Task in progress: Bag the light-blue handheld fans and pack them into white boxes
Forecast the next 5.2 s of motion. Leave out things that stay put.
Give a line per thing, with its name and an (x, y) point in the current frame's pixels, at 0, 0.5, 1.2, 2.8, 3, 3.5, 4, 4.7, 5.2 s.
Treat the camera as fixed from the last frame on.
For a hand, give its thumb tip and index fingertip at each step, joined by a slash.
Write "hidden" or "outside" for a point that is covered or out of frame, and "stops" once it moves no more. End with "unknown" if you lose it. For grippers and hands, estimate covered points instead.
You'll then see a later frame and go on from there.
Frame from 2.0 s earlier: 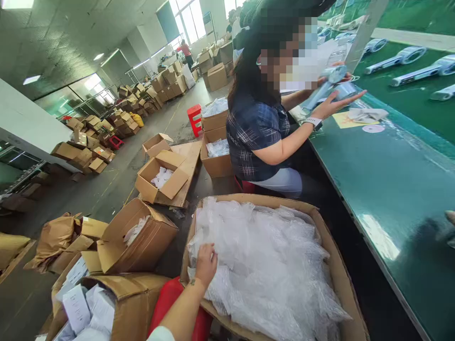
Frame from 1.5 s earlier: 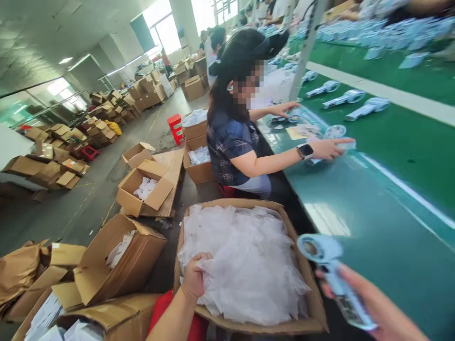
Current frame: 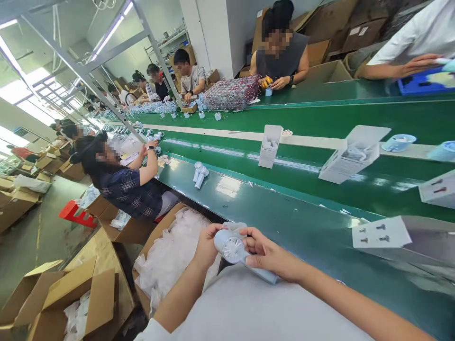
light-blue handheld fan: (242, 254) (249, 253) (256, 245) (268, 240) (267, 240) (289, 231) (333, 197) (322, 196) (323, 196)
translucent plastic bag: (226, 237) (234, 228) (240, 230) (260, 231) (262, 233) (290, 232) (332, 194) (322, 193) (322, 193)
white fan box: (385, 239) (385, 239) (385, 239) (385, 239) (385, 239) (385, 239) (331, 215) (292, 215) (286, 211)
left hand: (228, 236)/(227, 232) (234, 244)/(229, 238) (231, 223)/(232, 230) (253, 228)/(254, 229) (253, 225)/(251, 225) (289, 237)/(287, 223) (310, 166)/(301, 163) (308, 177)/(297, 175) (303, 185)/(301, 185)
right hand: (248, 258)/(238, 236) (253, 256)/(236, 239) (260, 241)/(250, 225) (265, 235)/(261, 236) (270, 235)/(271, 242) (324, 224)/(310, 224) (376, 196)/(370, 199) (329, 196)/(326, 203) (331, 193)/(332, 207)

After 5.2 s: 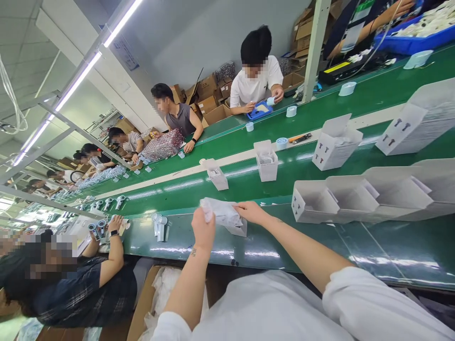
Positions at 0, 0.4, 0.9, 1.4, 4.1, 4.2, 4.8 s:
translucent plastic bag: (222, 213) (230, 212) (238, 222) (231, 221) hidden hidden hidden
white fan box: (237, 226) (237, 225) (235, 225) (234, 228) hidden hidden (206, 176)
light-blue handheld fan: (162, 227) (162, 227) (162, 227) (162, 227) outside outside (176, 333)
left hand: (210, 213)/(209, 214) (225, 217)/(228, 216) (232, 228)/(236, 218) (231, 234)/(228, 223) outside outside outside
right hand: (233, 207)/(240, 217) (236, 210)/(242, 217) (229, 215)/(234, 218) (236, 237)/(230, 211) outside outside (174, 327)/(172, 338)

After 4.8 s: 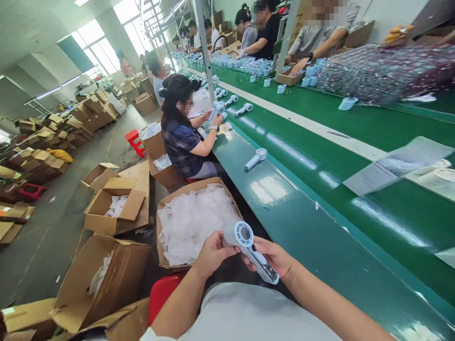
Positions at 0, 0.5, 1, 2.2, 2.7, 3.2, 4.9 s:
light-blue handheld fan: (250, 250) (306, 278) (364, 279) (370, 302) hidden hidden hidden
translucent plastic bag: (229, 235) (247, 236) (270, 229) (302, 242) (402, 339) outside outside
white fan box: outside outside outside outside outside hidden (422, 313)
left hand: (238, 249)/(233, 238) (249, 227)/(249, 232) (268, 228)/(272, 231) (300, 267)/(303, 270) (392, 309)/(378, 298) outside outside
right hand: (256, 248)/(241, 244) (281, 269)/(267, 254) (297, 249)/(287, 240) (317, 262)/(315, 269) outside unknown

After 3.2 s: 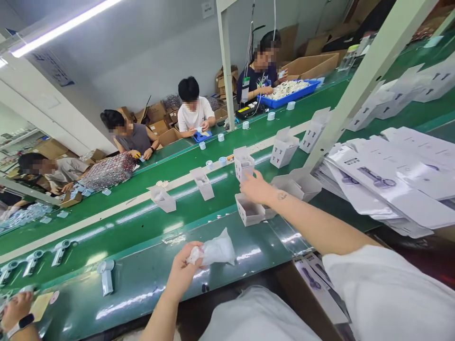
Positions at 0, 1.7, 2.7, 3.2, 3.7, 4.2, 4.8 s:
translucent plastic bag: (213, 251) (219, 233) hidden hidden hidden hidden hidden
white fan box: hidden (221, 234) (150, 210) (151, 208) (153, 207) stops
light-blue handheld fan: (107, 276) (107, 276) (107, 276) (113, 301) outside outside outside
left hand: (202, 258)/(202, 254) (224, 251)/(226, 241) unknown

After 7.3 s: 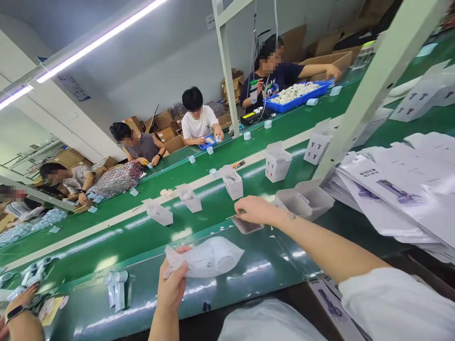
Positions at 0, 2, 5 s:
light-blue handheld fan: (208, 259) (239, 242) hidden
translucent plastic bag: (205, 259) (237, 241) hidden
white fan box: (246, 223) (235, 252) hidden
left hand: (187, 263)/(188, 252) (223, 267)/(216, 245) outside
right hand: (242, 215)/(243, 218) (226, 247)/(221, 236) unknown

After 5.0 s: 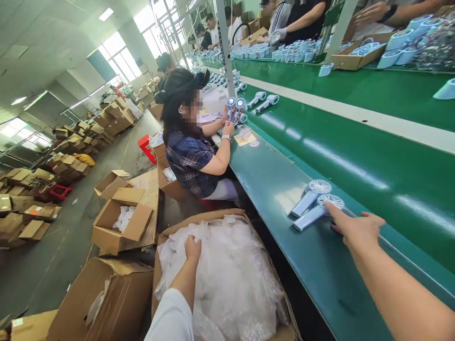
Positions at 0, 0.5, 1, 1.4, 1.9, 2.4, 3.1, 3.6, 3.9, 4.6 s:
light-blue handheld fan: (318, 211) (349, 282) outside hidden hidden hidden hidden hidden hidden hidden
translucent plastic bag: (198, 235) (201, 227) (247, 286) outside hidden hidden hidden hidden hidden hidden
left hand: (198, 241)/(195, 238) (200, 226)/(201, 227) unknown

